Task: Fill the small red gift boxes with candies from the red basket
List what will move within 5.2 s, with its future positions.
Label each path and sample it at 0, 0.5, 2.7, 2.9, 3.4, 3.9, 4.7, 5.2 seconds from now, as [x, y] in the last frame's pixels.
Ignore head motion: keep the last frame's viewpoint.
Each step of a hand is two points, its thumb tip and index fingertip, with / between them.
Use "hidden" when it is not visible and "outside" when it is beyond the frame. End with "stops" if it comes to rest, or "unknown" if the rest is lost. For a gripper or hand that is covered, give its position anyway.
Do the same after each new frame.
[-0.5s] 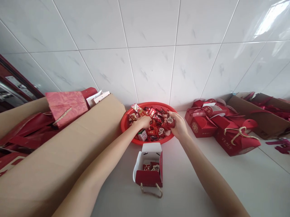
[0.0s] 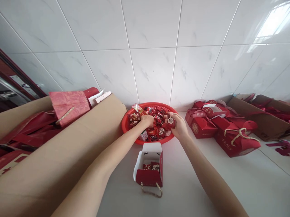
red gift box with rope handle: [150, 168] [150, 168] [156, 180] [155, 176] [159, 172] [161, 166] [162, 167] [161, 164]
dark red candy with round emblem: [171, 122] [170, 122] [152, 174] [151, 170] [155, 166] hidden hidden hidden
left hand: [152, 128]/[152, 124] [145, 123]/[143, 125] [150, 196]/[152, 164] [149, 192]/[152, 160] [153, 188]/[156, 154] [157, 172]/[164, 158] unknown
right hand: [169, 114]/[170, 114] [168, 115]/[169, 114] [156, 164]/[155, 166] [155, 160]/[153, 164] [159, 156]/[158, 161] [159, 125]/[159, 127] [162, 155]/[159, 139] [163, 161]/[163, 142]

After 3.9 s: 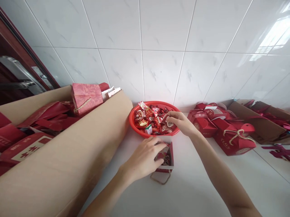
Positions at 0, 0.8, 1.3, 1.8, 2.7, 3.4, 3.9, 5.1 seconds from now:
right hand: [166, 119]/[165, 121] [167, 146]/[164, 133] [168, 151]/[168, 135] [178, 151]/[171, 144] [177, 149]/[171, 146] [177, 150]/[171, 148] [170, 158]/[168, 142] [164, 159]/[163, 156]

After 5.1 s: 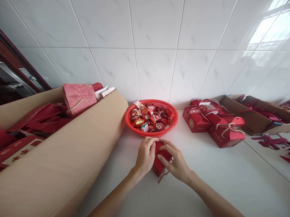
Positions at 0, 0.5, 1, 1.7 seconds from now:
red gift box with rope handle: [161, 159] [165, 158] [167, 156] [168, 156]
left hand: [152, 143]/[159, 141] [161, 154]/[163, 143] [157, 146]/[157, 139] [164, 148]/[162, 146]
right hand: [160, 155]/[158, 152] [168, 153]/[164, 154] [171, 148]/[168, 152] [179, 157]/[175, 156]

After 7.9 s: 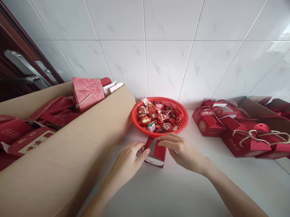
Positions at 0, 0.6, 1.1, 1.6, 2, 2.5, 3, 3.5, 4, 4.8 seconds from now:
red gift box with white interior: [155, 152] [155, 161] [156, 155] [155, 157] [152, 163] [153, 158] stops
left hand: [148, 149]/[148, 153] [138, 151]/[146, 141] [144, 156]/[146, 151] [144, 161]/[154, 161] [152, 182]/[150, 150] [150, 168]/[149, 144] [145, 133]/[147, 132] [159, 119]/[162, 120] [155, 134]/[159, 138] [153, 127]/[159, 116]
right hand: [171, 145]/[156, 148] [156, 168]/[160, 167] [168, 162]/[165, 159] [162, 163]/[154, 140] [155, 171]/[151, 138] [159, 157]/[156, 146] [172, 123]/[169, 124] [161, 121]/[158, 121] [173, 127]/[165, 131] [173, 117]/[165, 109]

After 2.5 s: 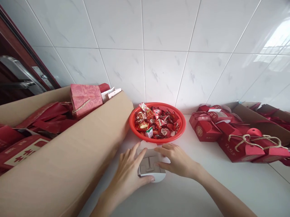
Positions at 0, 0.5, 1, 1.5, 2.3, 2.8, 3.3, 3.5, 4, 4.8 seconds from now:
green and white candy packet: [149, 133] [149, 133] hidden hidden hidden hidden hidden hidden hidden [155, 123]
left hand: [149, 176]/[147, 151] [144, 139]/[146, 138] [157, 125]/[160, 125] [153, 140]/[157, 144] [151, 133]/[157, 121] [153, 133]/[156, 122] [149, 133]/[156, 123] [151, 131]/[158, 122] [147, 131]/[155, 127] [153, 120]/[152, 115]
right hand: [158, 164]/[155, 153] [170, 129]/[167, 130] [159, 126]/[157, 127] [171, 133]/[163, 137] [171, 122]/[163, 114] [173, 120]/[165, 118] [160, 138]/[162, 137] [162, 126]/[160, 127] [164, 125]/[162, 124] [154, 124]/[157, 124]

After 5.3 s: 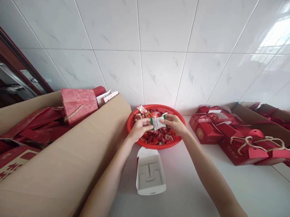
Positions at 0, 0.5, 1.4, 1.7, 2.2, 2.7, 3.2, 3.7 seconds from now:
green and white candy packet: [158, 123] [163, 124] [162, 133] [163, 131] [163, 128] [162, 128] [156, 138] [156, 138]
left hand: [157, 127]/[155, 122] [145, 123]/[148, 118] [153, 119]/[150, 123] [149, 126]/[145, 116] [147, 124]/[147, 117] [146, 124]/[146, 118] [157, 133]/[160, 130] [154, 141]/[159, 130]
right hand: [160, 120]/[161, 120] [163, 121]/[162, 119] [165, 128]/[159, 126] [165, 127]/[160, 124] [165, 124]/[161, 122] [164, 124]/[162, 122] [164, 125]/[159, 124] [165, 140]/[165, 136]

